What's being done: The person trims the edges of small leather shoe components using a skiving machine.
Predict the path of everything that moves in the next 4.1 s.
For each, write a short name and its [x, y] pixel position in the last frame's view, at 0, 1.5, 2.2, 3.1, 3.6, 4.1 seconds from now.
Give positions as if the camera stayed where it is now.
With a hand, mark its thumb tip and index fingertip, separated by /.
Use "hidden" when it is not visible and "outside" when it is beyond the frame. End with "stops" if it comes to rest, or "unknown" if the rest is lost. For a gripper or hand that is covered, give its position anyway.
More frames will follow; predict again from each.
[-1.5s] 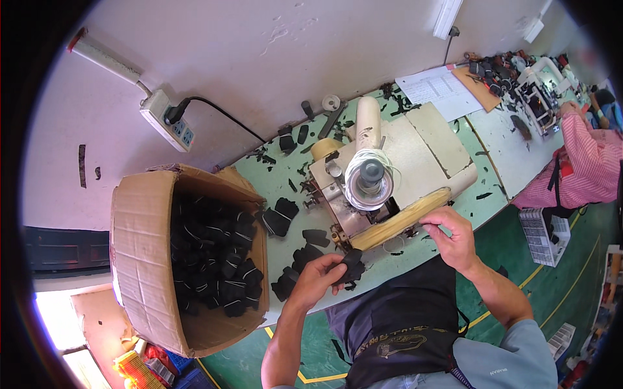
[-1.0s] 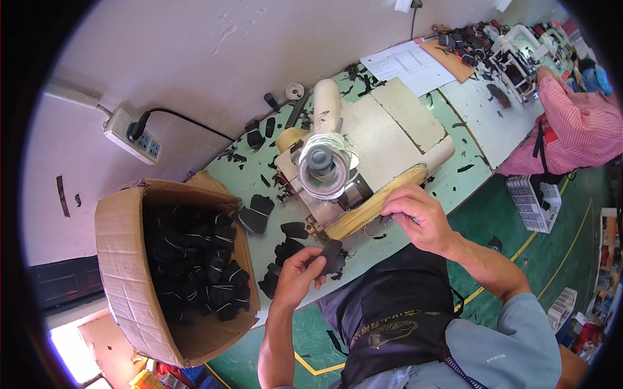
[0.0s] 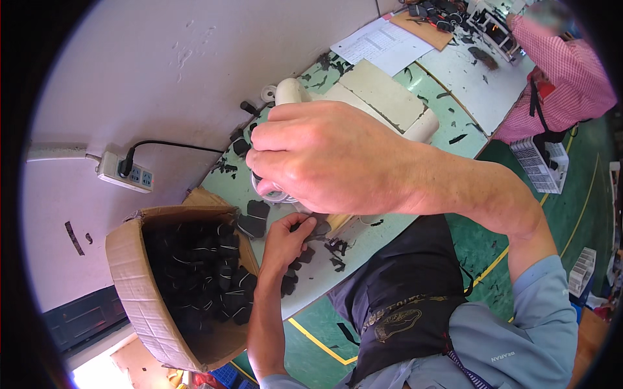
stack of black leather pieces: [318, 226] [313, 221] [308, 223] [296, 234] [290, 241] [314, 245]
left hand: [313, 219]/[314, 223] [306, 223]/[307, 225] [303, 224]/[304, 225] [266, 235]/[260, 232] [284, 251]/[287, 254] [306, 244]/[309, 247]
right hand: [275, 187]/[283, 172] [444, 199]/[449, 196] [440, 192]/[440, 182] [465, 172]/[464, 171] [487, 158]/[483, 160] [367, 205]/[378, 207]

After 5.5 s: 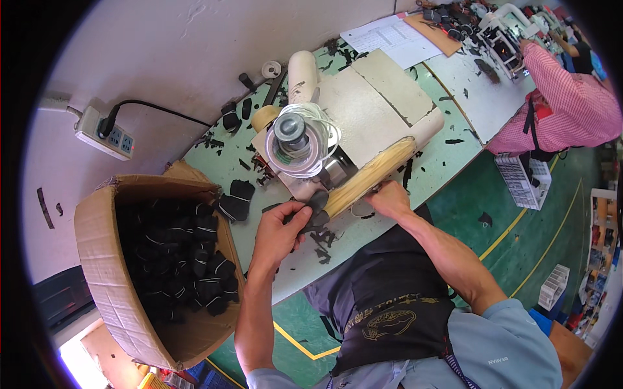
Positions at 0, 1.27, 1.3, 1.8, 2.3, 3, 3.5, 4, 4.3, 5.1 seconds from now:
stack of black leather pieces: [315, 211] [364, 228] [365, 232] [370, 251] [369, 265] [365, 255] [362, 257] [354, 265] [350, 265] [352, 259]
left hand: [309, 209]/[310, 211] [359, 244]/[349, 222] [364, 247]/[357, 222] [357, 253]/[364, 237] [365, 256]/[365, 247] [349, 250]/[349, 240] [260, 195]/[270, 197] [265, 176]/[270, 178] [262, 177]/[271, 178] [266, 183]/[263, 177]
right hand: [367, 196]/[376, 190] [384, 219]/[379, 217] [384, 224]/[380, 223] [380, 245]/[379, 240] [375, 246]/[376, 241] [360, 258]/[360, 260] [369, 255]/[367, 258] [362, 266]/[359, 267] [358, 268]/[355, 267] [362, 261]/[358, 262]

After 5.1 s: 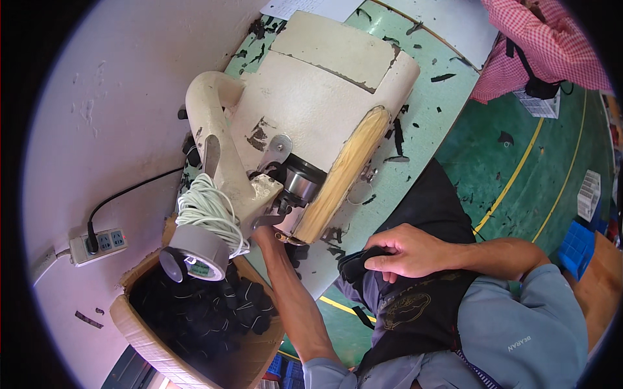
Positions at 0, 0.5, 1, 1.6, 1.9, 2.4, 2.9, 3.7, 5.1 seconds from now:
stack of black leather pieces: [358, 264] [359, 261] [359, 260] [359, 260] [357, 258] [356, 258] [357, 259] [326, 190] [317, 183]
left hand: [256, 200]/[252, 192] [263, 201]/[254, 192] [266, 205]/[257, 195] [261, 202]/[257, 195] [252, 203]/[255, 194] [248, 198]/[249, 192] [351, 277]/[342, 256] [293, 219]/[296, 219] [294, 219]/[297, 216]
right hand: [368, 266]/[367, 262] [369, 264]/[368, 261] [369, 261]/[369, 260] [368, 262]/[367, 260] [367, 261]/[370, 261] [365, 260]/[367, 259] [358, 270]/[359, 261] [342, 182]/[326, 181] [332, 183]/[313, 174]

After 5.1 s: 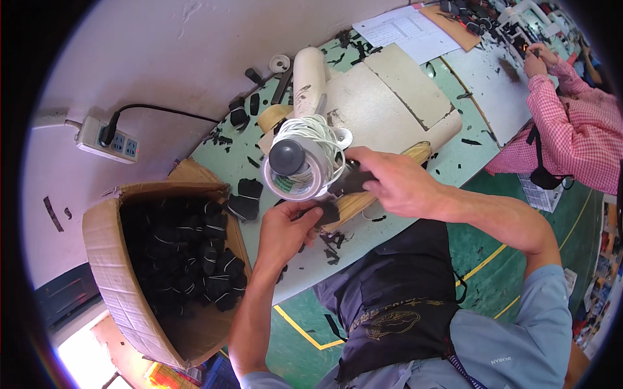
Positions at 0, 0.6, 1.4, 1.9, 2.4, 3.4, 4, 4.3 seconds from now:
stack of black leather pieces: [356, 181] [365, 189] [375, 183] [381, 152] [377, 119] [392, 144] [346, 253] [353, 246]
small stack of black leather pieces: [254, 104] [254, 104] [254, 104] [254, 104] [254, 104] [251, 245] hidden hidden
left hand: [321, 205]/[321, 205] [316, 207]/[312, 205] [291, 208]/[290, 206] [258, 207]/[258, 205] [251, 118]/[247, 117] [252, 259]/[229, 267] [330, 271]/[307, 250] [353, 263]/[339, 242]
right hand: [369, 186]/[357, 172] [374, 188]/[363, 184] [395, 177]/[381, 161] [402, 160]/[385, 140] [390, 130]/[381, 108] [403, 146]/[391, 132] [353, 262]/[340, 237] [356, 250]/[337, 236]

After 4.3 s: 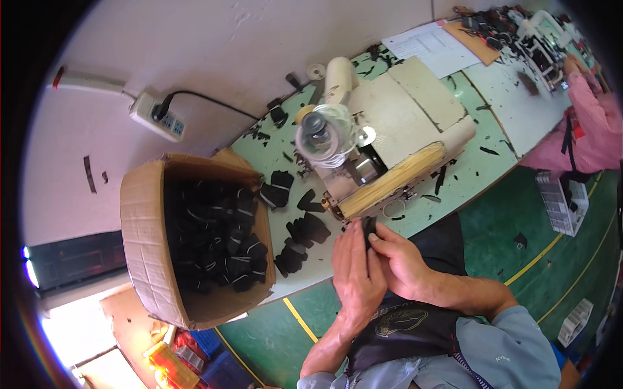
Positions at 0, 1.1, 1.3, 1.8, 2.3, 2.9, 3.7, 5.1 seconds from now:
stack of black leather pieces: [369, 231] [368, 174] [370, 170] [366, 175] [364, 177] [375, 164] [378, 164] [386, 189]
left hand: [367, 248]/[356, 224] [343, 191]/[344, 197] [345, 194]/[347, 192] [345, 190]/[345, 188] [347, 187]/[341, 187] [343, 214]/[345, 206] [356, 220]/[359, 214] [343, 200]/[342, 205]
right hand: [371, 235]/[355, 222] [376, 179]/[373, 164] [380, 175]/[375, 168] [379, 176]/[374, 168] [375, 181]/[367, 170] [400, 173]/[391, 167] [397, 168]/[390, 163] [390, 192]/[380, 184]

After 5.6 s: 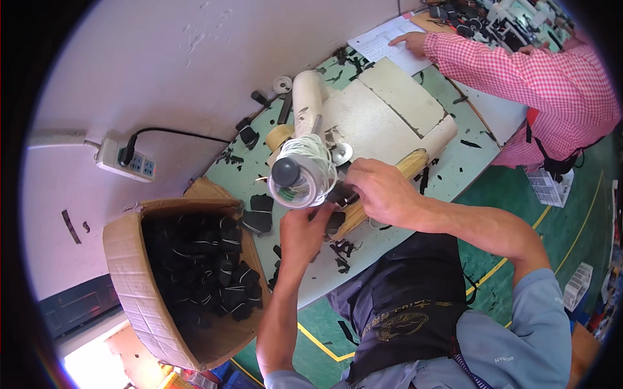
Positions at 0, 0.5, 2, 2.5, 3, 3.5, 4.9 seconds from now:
stack of black leather pieces: [349, 193] [364, 202] [349, 191] [383, 105] [388, 110] stops
flat black leather piece: [289, 221] [289, 221] [289, 221] [289, 221] [301, 226] [288, 231] [285, 248]
left hand: [331, 207]/[324, 206] [324, 217]/[322, 220] [322, 210]/[319, 207] [288, 229]/[282, 220] [301, 230]/[298, 220] [289, 233]/[289, 227] [294, 249]/[286, 245]
right hand: [361, 188]/[351, 184] [371, 202]/[360, 196] [368, 190]/[354, 182] [399, 108]/[390, 83] [397, 234]/[385, 225] [353, 272]/[347, 267] [297, 245]/[297, 234]

